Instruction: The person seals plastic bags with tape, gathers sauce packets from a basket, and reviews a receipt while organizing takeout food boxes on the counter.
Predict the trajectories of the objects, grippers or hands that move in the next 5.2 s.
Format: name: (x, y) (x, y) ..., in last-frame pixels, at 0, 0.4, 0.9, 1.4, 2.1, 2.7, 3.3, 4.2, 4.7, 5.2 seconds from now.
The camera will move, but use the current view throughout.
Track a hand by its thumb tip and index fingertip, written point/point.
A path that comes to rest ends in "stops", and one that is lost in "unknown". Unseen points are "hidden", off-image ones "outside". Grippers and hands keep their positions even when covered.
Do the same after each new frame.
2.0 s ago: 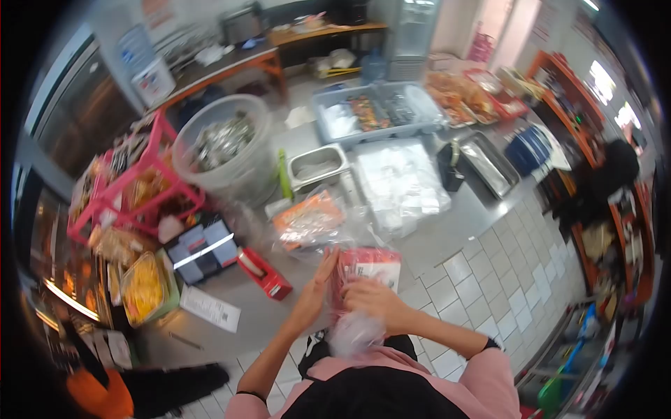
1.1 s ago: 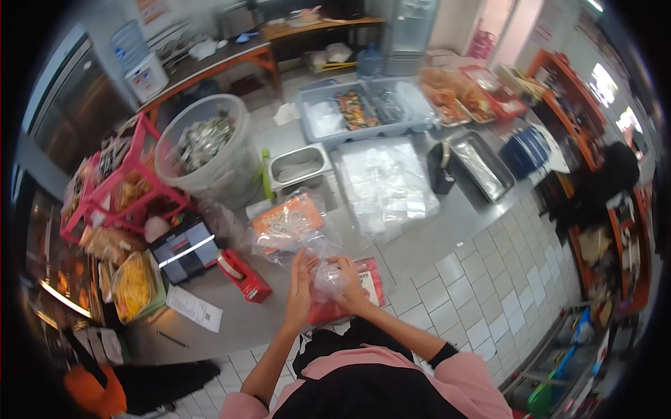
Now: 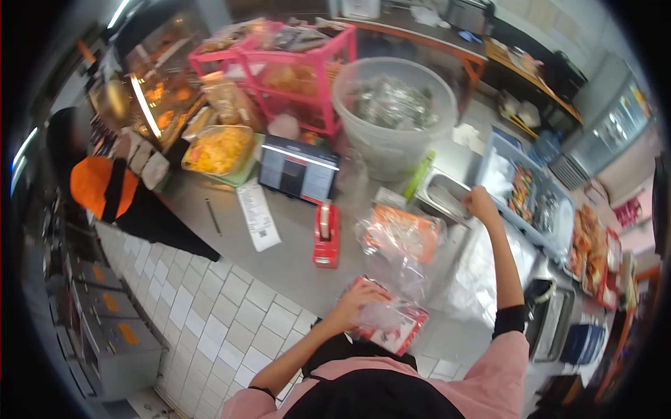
red takeout box in clear plastic bag: (387, 316) (389, 317) (378, 317) (383, 318) (382, 314) (376, 319) (375, 316) (370, 312) (362, 307) (362, 307)
white printed receipt: (258, 215) (258, 215) (258, 215) (258, 215) (258, 215) (258, 215) (258, 215) (258, 215) (265, 214) (238, 210)
left hand: (378, 315)/(386, 300) (377, 318)/(384, 302) (372, 320)/(382, 310) (378, 314)/(382, 302) (374, 315)/(377, 303) (373, 327)/(379, 316) (373, 329)/(378, 319) (325, 274)/(331, 252) (250, 206)/(229, 195) (225, 206)/(222, 192)
right hand: (466, 204)/(466, 202) (472, 222)/(468, 220) (395, 318)/(398, 309) (388, 327)/(389, 320) (395, 312)/(398, 308) (394, 328)/(391, 320) (396, 327)/(392, 318) (411, 308)/(411, 304) (305, 253)/(324, 242) (298, 268)/(304, 268)

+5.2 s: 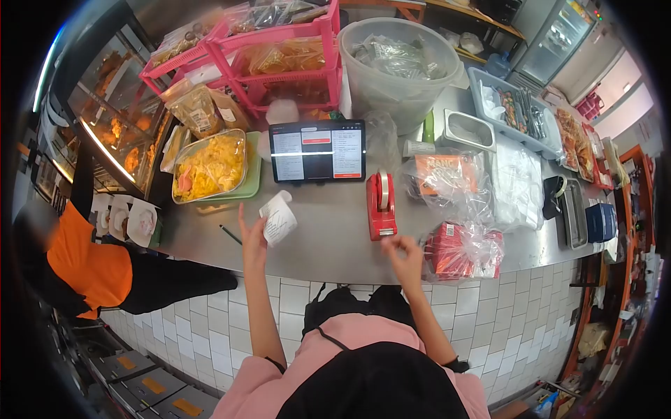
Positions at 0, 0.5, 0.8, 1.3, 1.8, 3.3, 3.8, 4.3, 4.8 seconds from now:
white printed receipt: (277, 218) (500, 267) (486, 281) (479, 271) (483, 260) (485, 260) (482, 262) (480, 268) (494, 257)
strip of clear tape: (387, 243) (446, 245) (479, 245) (525, 245) (523, 240) (509, 240) (506, 241) (491, 242) hidden
left hand: (264, 219)/(246, 207) (503, 271)/(513, 213) (509, 252)/(518, 229) (477, 274)/(498, 260) (477, 274)/(500, 257) (491, 269)/(505, 244) (485, 266)/(491, 248) (480, 267)/(486, 255) (490, 269)/(497, 253)
right hand: (386, 244)/(389, 241) (519, 313)/(553, 274) (497, 306)/(517, 283) (527, 246)/(525, 243) (527, 243)/(523, 240) (514, 244)/(508, 245) (510, 245)/(508, 245) (497, 241)/(509, 253) (522, 243)/(522, 250)

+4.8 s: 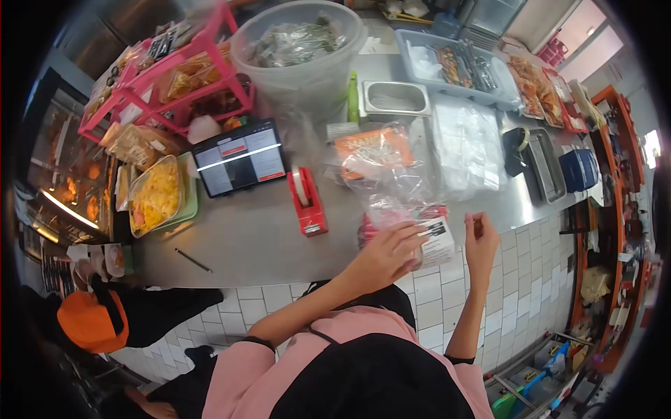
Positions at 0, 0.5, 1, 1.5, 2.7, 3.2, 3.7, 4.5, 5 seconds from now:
red takeout box in clear plastic bag: (401, 230) (395, 240) (395, 240) (404, 240) (608, 250) (609, 271) (620, 236) (626, 264) (624, 274)
white printed receipt: (435, 239) (435, 242) (435, 242) (440, 244) (596, 253) (610, 279) (621, 241) (625, 271) (627, 281)
left hand: (416, 261)/(421, 242) (296, 241)/(310, 236) (318, 244)/(321, 243) (461, 196)/(460, 191) (607, 249)/(609, 249) (620, 266)/(619, 264) (629, 243)/(629, 242) (612, 221)/(612, 219) (592, 226)/(590, 227)
right hand: (467, 218)/(469, 226) (305, 221)/(314, 206) (327, 315)/(331, 297) (429, 277)/(431, 283) (537, 301)/(533, 301) (609, 273)/(610, 272) (619, 248)/(620, 242) (634, 266)/(633, 267) (627, 270)/(630, 271)

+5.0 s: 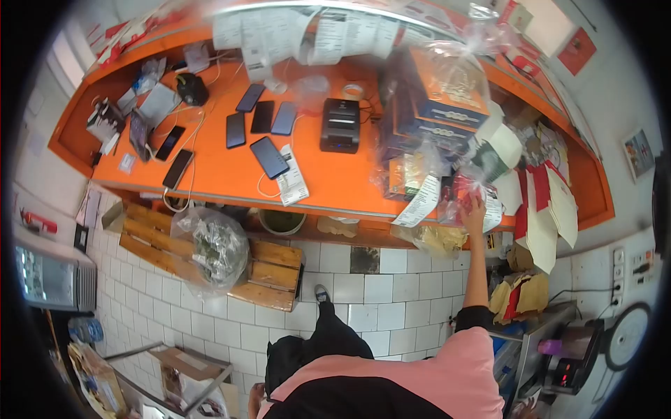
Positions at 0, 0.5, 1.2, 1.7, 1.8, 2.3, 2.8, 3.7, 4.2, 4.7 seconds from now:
left hand: (263, 383)/(265, 384) (291, 404)/(293, 405) outside outside outside outside outside outside stops
right hand: (461, 207)/(473, 193) (372, 253)/(371, 238) (186, 361)/(190, 360) outside unknown

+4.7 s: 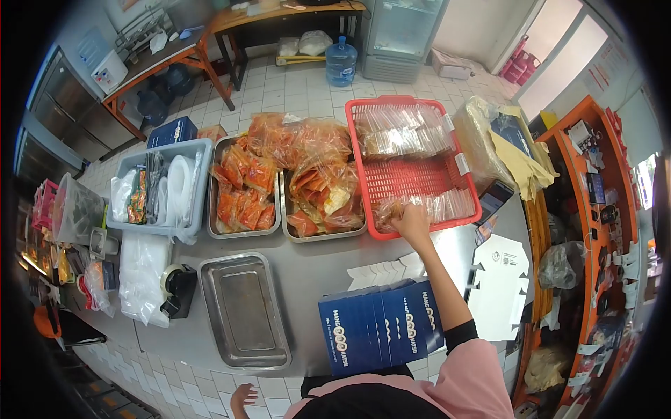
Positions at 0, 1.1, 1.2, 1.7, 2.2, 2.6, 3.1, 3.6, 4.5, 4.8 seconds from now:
bunch of clear sauce packets: (389, 214) (453, 153) (460, 156) (469, 166) (482, 178) (492, 192) (463, 182) (208, 257) (80, 316) (74, 298)
bunch of clear sauce packets: (433, 207) (433, 207) (433, 207) (421, 211) (409, 214) (415, 217) (339, 256) outside hidden hidden
left hand: (251, 385)/(254, 387) (401, 201)/(416, 199) (412, 204)/(433, 202) (409, 210)/(436, 206) (403, 210)/(411, 209) (403, 211)/(407, 208) (317, 226)/(311, 215) outside unknown
right hand: (394, 220)/(402, 217) (468, 155)/(476, 153) (479, 159)/(484, 157) (492, 176)/(489, 170) (506, 188)/(502, 181) (518, 207)/(514, 198) (483, 200)/(480, 195) (184, 307)/(188, 308) (68, 324)/(68, 320) (62, 305)/(62, 302)

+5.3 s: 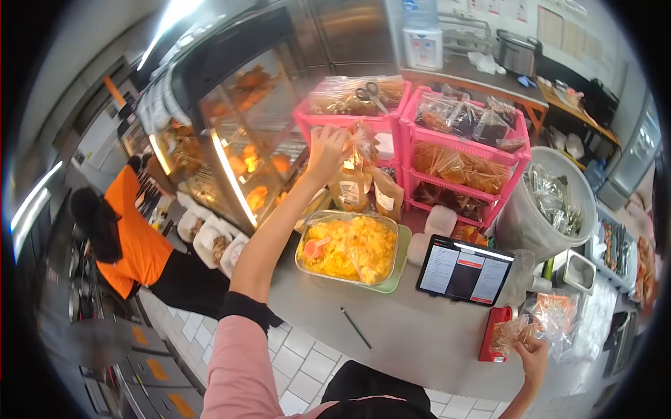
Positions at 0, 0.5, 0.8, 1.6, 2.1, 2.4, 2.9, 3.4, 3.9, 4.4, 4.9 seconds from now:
bunch of clear sauce packets: (511, 335) (488, 346) (476, 351) (460, 358) (461, 342) (459, 320) (377, 155) (339, 145) (375, 143) (374, 145) (366, 147)
bunch of clear sauce packets: (359, 147) (376, 148) (377, 149) (387, 142) (382, 141) (382, 145) (382, 145) hidden hidden hidden hidden
left hand: (351, 148)/(348, 139) (373, 151)/(367, 147) (377, 145)/(371, 140) (390, 133)/(388, 124) (385, 146)/(381, 138) (382, 162)/(378, 162) (332, 172)/(335, 165) (311, 143)/(300, 137) (304, 139)/(301, 135) (306, 145)/(305, 145) (358, 147)/(356, 143)
right hand: (515, 346)/(516, 342) (489, 357)/(493, 351) (472, 363)/(478, 358) (461, 367)/(463, 367) (461, 351)/(464, 351) (461, 331)/(464, 329) (388, 159)/(393, 157) (349, 144)/(349, 140) (371, 129)/(379, 126) (368, 138)/(379, 130) (365, 142)/(368, 137)

